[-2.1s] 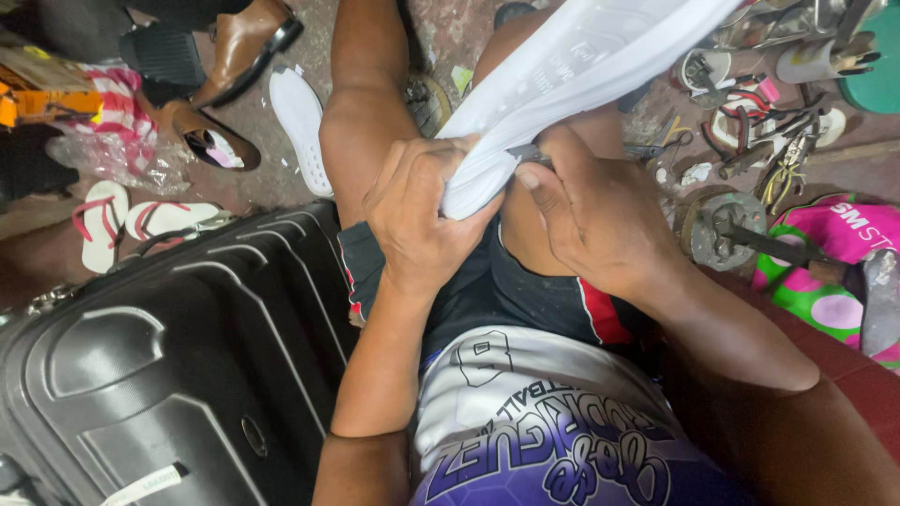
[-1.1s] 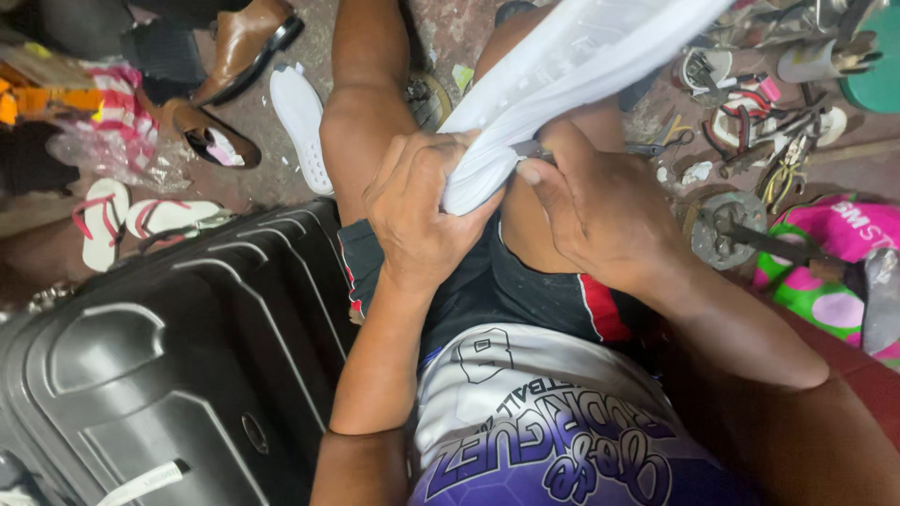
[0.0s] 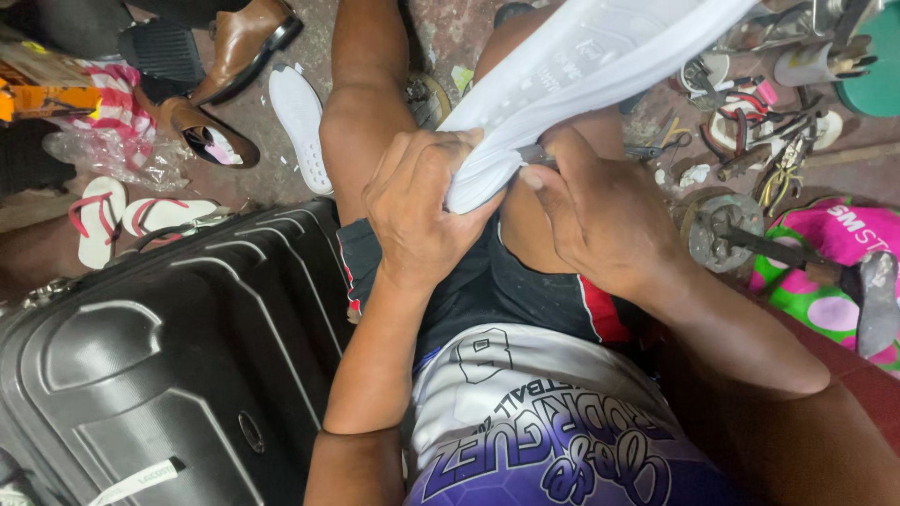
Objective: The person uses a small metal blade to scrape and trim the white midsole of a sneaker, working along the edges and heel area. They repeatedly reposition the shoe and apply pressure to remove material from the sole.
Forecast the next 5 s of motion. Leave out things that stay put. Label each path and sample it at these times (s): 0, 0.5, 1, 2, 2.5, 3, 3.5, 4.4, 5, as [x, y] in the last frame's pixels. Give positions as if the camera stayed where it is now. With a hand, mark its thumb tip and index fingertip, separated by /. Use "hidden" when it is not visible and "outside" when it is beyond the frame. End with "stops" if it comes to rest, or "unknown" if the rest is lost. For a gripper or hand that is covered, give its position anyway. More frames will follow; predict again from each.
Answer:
white sneaker sole with gray-blue tread: [577, 65] [572, 68] [573, 64] [578, 70] [558, 69] [557, 72] [558, 71] stops
small metal blade: [537, 155] [536, 155] [535, 153] [540, 157] [532, 153] [541, 180] [537, 182] [535, 184] [541, 179]
right hand: [527, 176]/[549, 147] [529, 177]/[544, 143] [530, 174]/[552, 150] [527, 177]/[547, 146] [525, 175]/[551, 151] [546, 203]/[548, 173] [553, 206]/[544, 165] [549, 193]/[537, 156] [553, 194]/[542, 155]

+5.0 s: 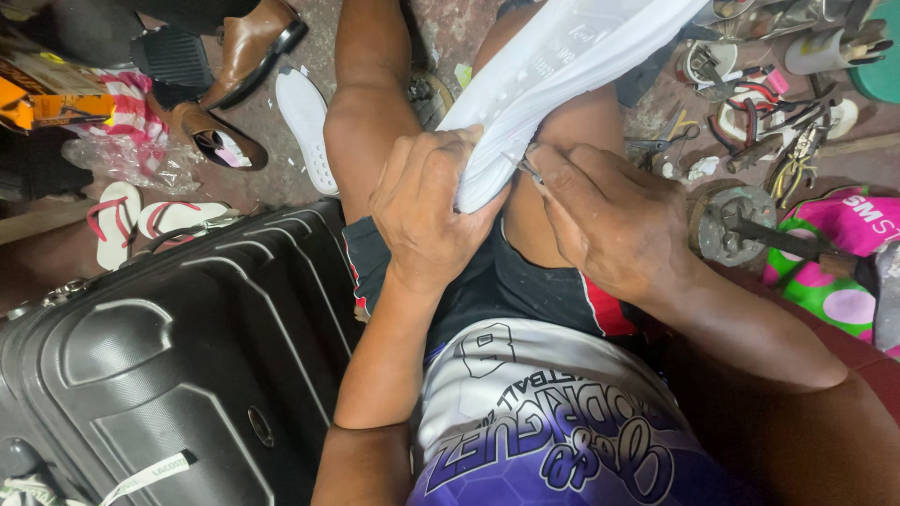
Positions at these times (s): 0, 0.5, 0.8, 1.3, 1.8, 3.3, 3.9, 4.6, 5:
small metal blade: [534, 173] [537, 174] [540, 178] [561, 169] [538, 148] [540, 159] [549, 162] [550, 155] [533, 150]
right hand: [548, 187]/[534, 149] [548, 189]/[536, 155] [559, 196]/[548, 164] [563, 184]/[562, 159] [541, 159]/[551, 170] [524, 178]/[548, 149] [510, 190]/[561, 161] [512, 183]/[565, 156] [525, 176]/[540, 157]

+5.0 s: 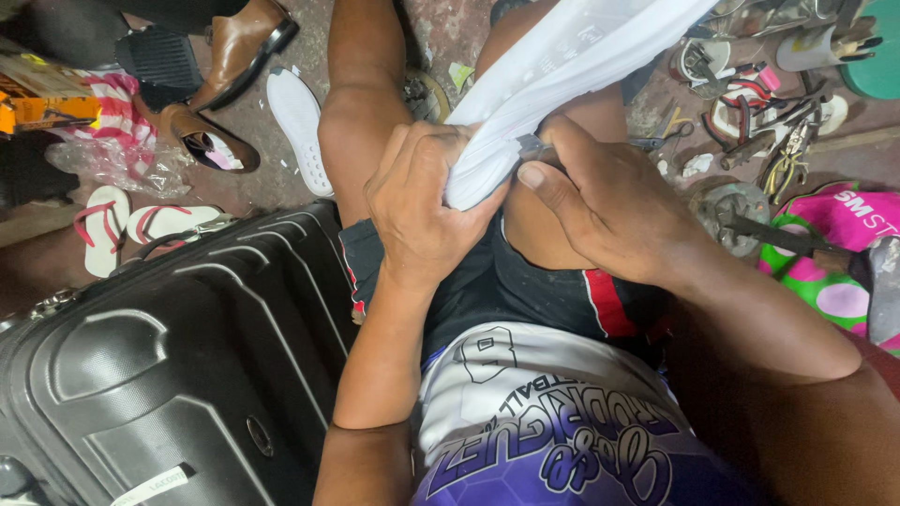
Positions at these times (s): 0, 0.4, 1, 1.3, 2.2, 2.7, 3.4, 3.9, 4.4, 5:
white sneaker sole with gray-blue tread: [558, 62] [572, 62] [569, 65] [564, 65] [554, 64] [533, 65] [530, 70] [543, 65] [540, 75] [550, 73]
small metal blade: [536, 148] [541, 149] [546, 154] [549, 148] [565, 159] [555, 164] [529, 159] [521, 153] [569, 142] [543, 149]
left hand: [510, 161]/[466, 140] [514, 165]/[474, 142] [517, 169]/[475, 146] [512, 170]/[474, 144] [513, 160]/[473, 140] [502, 145]/[455, 132] [501, 145]/[456, 132] [503, 152]/[464, 135] [514, 156]/[465, 137] [513, 165]/[469, 144]
right hand: [528, 174]/[543, 155] [523, 175]/[542, 139] [523, 178]/[567, 156] [523, 180]/[569, 157] [525, 167]/[577, 166] [560, 179]/[561, 152] [549, 182]/[537, 138] [545, 167]/[529, 125] [566, 159]/[562, 145] [547, 164]/[540, 176]

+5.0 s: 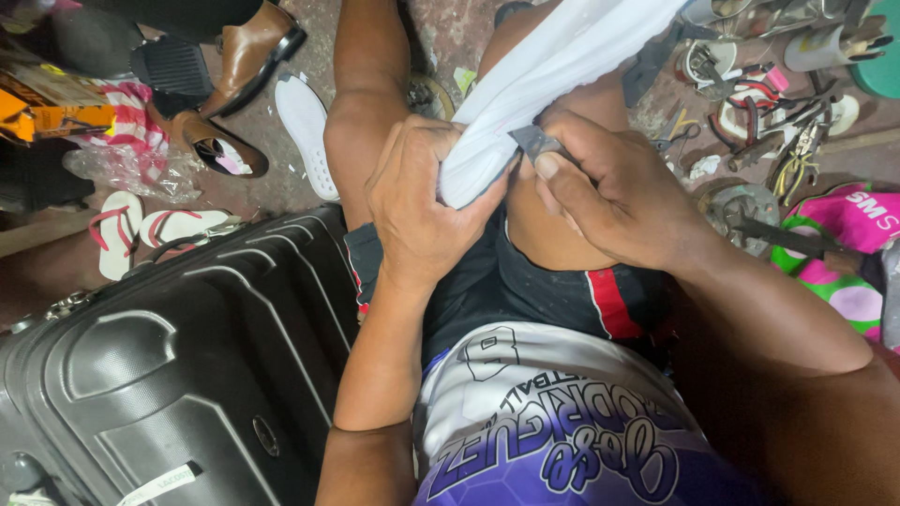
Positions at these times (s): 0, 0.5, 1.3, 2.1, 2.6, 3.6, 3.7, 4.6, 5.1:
white sneaker sole with gray-blue tread: [543, 67] [546, 67] [564, 71] [563, 76] [568, 73] [562, 62] [566, 64] [577, 61] [560, 53]
small metal blade: [539, 143] [536, 144] [540, 158] [556, 157] [560, 162] [549, 152] [549, 153] [554, 154] [557, 150]
right hand: [542, 158]/[537, 171] [543, 164]/[531, 175] [544, 175]/[548, 171] [516, 184]/[564, 159] [532, 174]/[557, 154] [526, 174]/[528, 137] [528, 174]/[528, 137] [529, 180]/[542, 151] [528, 162]/[562, 151]

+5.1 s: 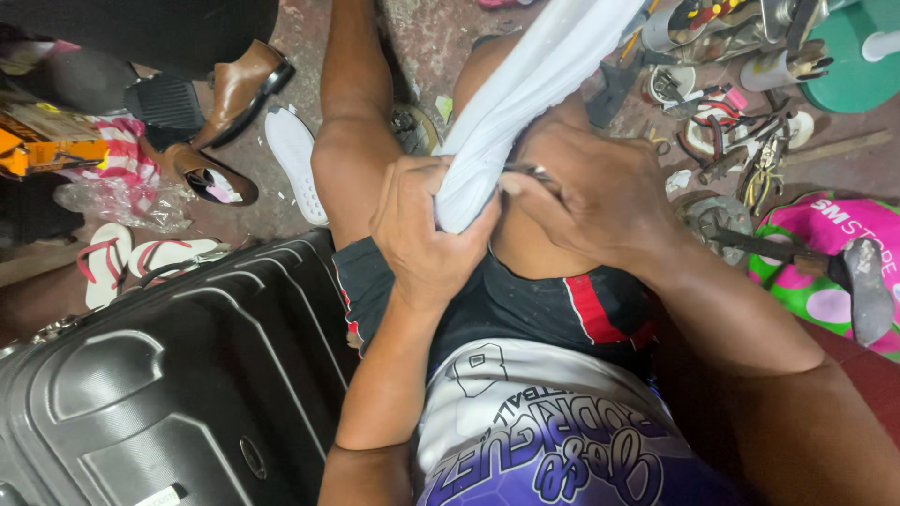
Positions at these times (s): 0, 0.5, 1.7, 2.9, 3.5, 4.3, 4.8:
white sneaker sole with gray-blue tread: [529, 87] [592, 89] [477, 141] [440, 142] [442, 146] [454, 150] [414, 170]
small metal blade: [532, 173] [582, 210] [586, 120] [645, 84] [650, 100] [686, 90] [602, 137]
left hand: [496, 181]/[452, 170] [491, 233]/[498, 206] [518, 250]/[501, 244] [500, 176]/[473, 137] [511, 170]/[490, 158] [482, 186]/[426, 92] [442, 206]/[392, 122]
right hand: [506, 184]/[537, 174] [566, 177]/[561, 118] [549, 171]/[571, 140] [574, 147]/[591, 92] [567, 163]/[595, 103] [592, 141]/[628, 76] [664, 55]/[592, 109]

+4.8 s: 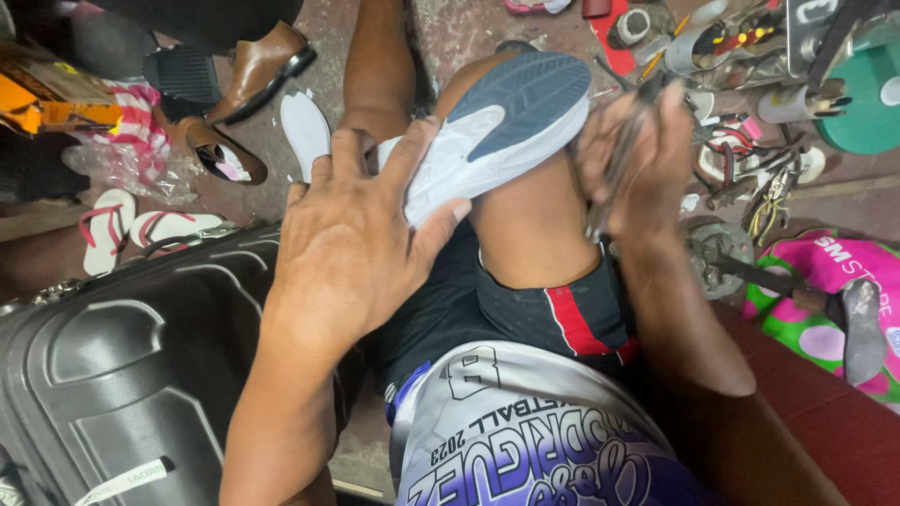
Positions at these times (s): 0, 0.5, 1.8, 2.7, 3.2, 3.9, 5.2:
white sneaker sole with gray-blue tread: [436, 169] [439, 171] [461, 171] [493, 166] [496, 177] [483, 300] [486, 314]
small metal blade: [623, 155] [568, 187] [561, 186] [577, 173] [574, 167] [534, 271] [518, 275]
left hand: [460, 208]/[419, 118] [474, 211]/[429, 115] [491, 209]/[459, 117] [483, 218]/[453, 122] [484, 158]/[469, 116] [461, 269]/[444, 208] [464, 284]/[453, 231]
right hand: [694, 81]/[616, 126] [562, 198]/[574, 186] [566, 198]/[573, 182] [581, 191]/[589, 177] [578, 181]/[585, 161] [537, 286]/[540, 244] [523, 291]/[538, 255]

